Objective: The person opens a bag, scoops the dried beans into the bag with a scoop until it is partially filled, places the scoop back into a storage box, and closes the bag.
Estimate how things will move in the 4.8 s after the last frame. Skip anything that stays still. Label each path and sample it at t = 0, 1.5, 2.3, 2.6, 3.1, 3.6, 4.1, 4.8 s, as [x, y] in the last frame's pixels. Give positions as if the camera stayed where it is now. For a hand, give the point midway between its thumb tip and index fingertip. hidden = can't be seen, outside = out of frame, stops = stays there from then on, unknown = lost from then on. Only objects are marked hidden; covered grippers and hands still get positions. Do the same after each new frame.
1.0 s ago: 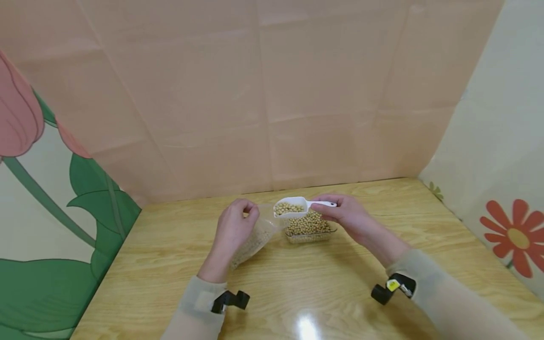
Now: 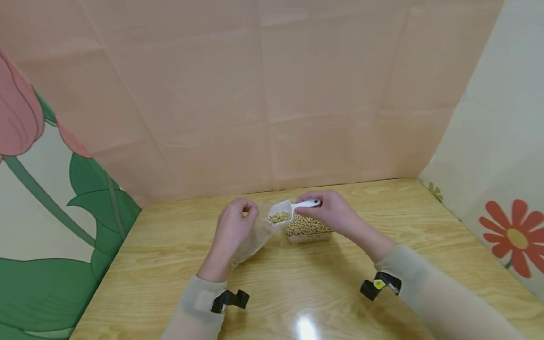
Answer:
white plastic scoop: [286, 211] [315, 203] [328, 207] [327, 208] [322, 214] [319, 218] [313, 220] [306, 220]
right hand: [306, 209] [338, 202] [349, 202] [345, 204] [339, 209] [337, 214] [333, 217] [327, 217]

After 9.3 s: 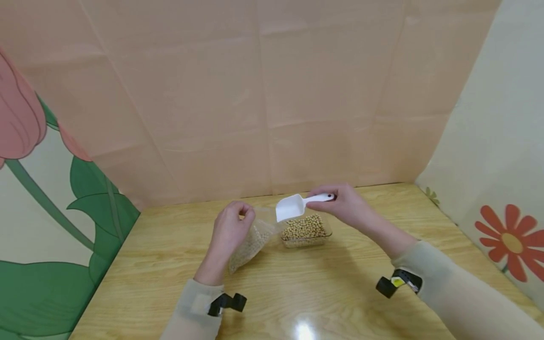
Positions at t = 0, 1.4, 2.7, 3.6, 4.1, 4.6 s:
white plastic scoop: [295, 206] [322, 218] [311, 226] [301, 226] [303, 221] [309, 212]
right hand: [318, 203] [340, 213] [329, 223] [322, 223] [326, 222] [334, 213]

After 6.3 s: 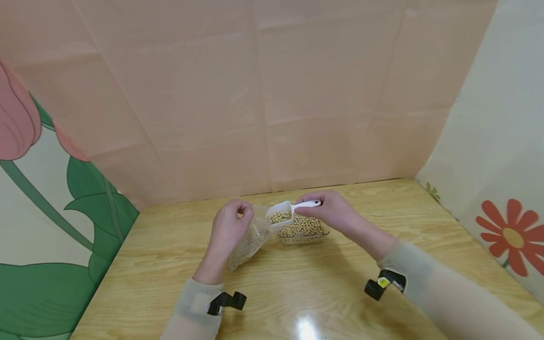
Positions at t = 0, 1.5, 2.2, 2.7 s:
white plastic scoop: [284, 212] [313, 200] [324, 207] [320, 212]
right hand: [306, 209] [335, 197] [341, 202] [333, 206]

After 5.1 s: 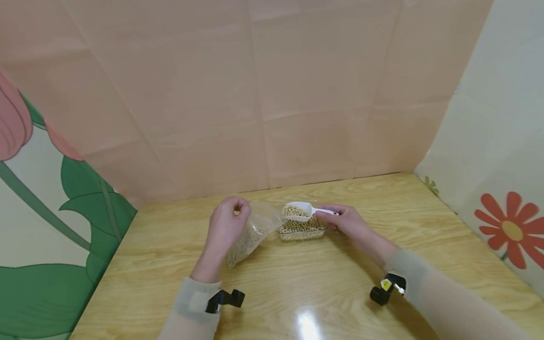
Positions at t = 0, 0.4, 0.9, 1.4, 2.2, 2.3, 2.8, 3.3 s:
white plastic scoop: [303, 211] [307, 206] [302, 202] [294, 206] [282, 209] [281, 209] [276, 209] [285, 204]
right hand: [326, 212] [332, 207] [329, 203] [320, 205] [304, 206] [302, 207] [295, 206] [308, 202]

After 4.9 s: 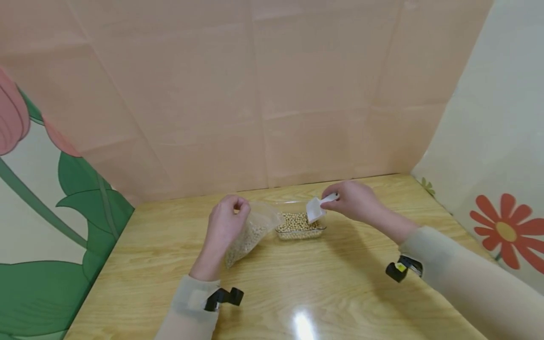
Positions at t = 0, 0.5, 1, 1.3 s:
white plastic scoop: [317, 209] [313, 212] [309, 213] [302, 214]
right hand: [333, 204] [329, 207] [326, 209] [321, 209]

